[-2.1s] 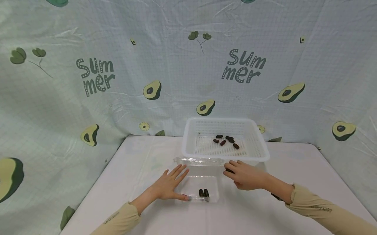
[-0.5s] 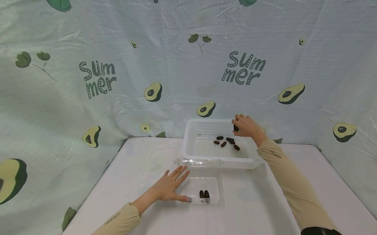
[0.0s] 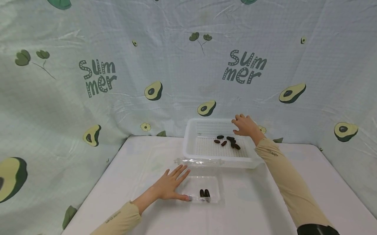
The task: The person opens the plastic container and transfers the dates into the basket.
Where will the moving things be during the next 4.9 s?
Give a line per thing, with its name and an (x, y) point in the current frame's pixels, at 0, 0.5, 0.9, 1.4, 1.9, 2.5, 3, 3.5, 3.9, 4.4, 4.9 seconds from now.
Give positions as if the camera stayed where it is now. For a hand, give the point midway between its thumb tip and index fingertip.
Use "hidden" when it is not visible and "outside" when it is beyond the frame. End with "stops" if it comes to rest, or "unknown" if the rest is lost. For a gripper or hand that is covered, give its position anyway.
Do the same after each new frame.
dark date: (202, 193) (202, 193) (202, 193) (202, 193) (202, 193) (202, 193) (202, 193) (201, 191) (201, 189) (207, 184) (223, 183)
right hand: (231, 128) (233, 129) (233, 137) (234, 152) (227, 174) (208, 190) (198, 193) (198, 196) (197, 195) (203, 191) (220, 188)

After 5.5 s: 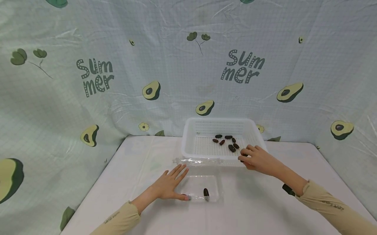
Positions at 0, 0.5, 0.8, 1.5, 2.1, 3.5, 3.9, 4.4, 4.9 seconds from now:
dark date: (244, 157) (244, 139) (238, 132) (231, 129) (226, 142) stops
right hand: (239, 161) (239, 140) (234, 133) (228, 130) (227, 130) (233, 160) (220, 181) (207, 193) (204, 196)

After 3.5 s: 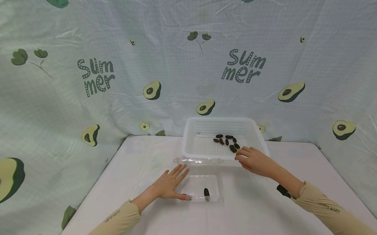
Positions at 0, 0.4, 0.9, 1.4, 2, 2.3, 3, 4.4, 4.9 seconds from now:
dark date: (206, 192) (206, 192) (206, 192) (206, 192) (207, 193) (207, 194) (210, 190) (241, 147) (233, 131)
right hand: (233, 160) (220, 181) (207, 193) (204, 195) (204, 196) (204, 196) (205, 190) (238, 147) (229, 131)

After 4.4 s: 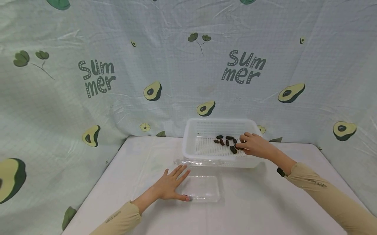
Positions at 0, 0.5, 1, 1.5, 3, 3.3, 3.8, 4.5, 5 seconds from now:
dark date: (242, 148) (233, 131) (230, 127) hidden hidden (240, 156) stops
right hand: (238, 148) (229, 132) (227, 127) (227, 128) (231, 162) (222, 178) (203, 192) (188, 196) (185, 195)

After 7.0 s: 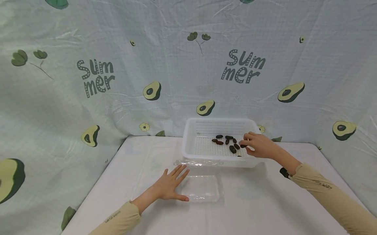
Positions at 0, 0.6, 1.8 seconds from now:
dark date: (243, 146) (223, 128) (217, 146)
right hand: (240, 148) (220, 130) (215, 133)

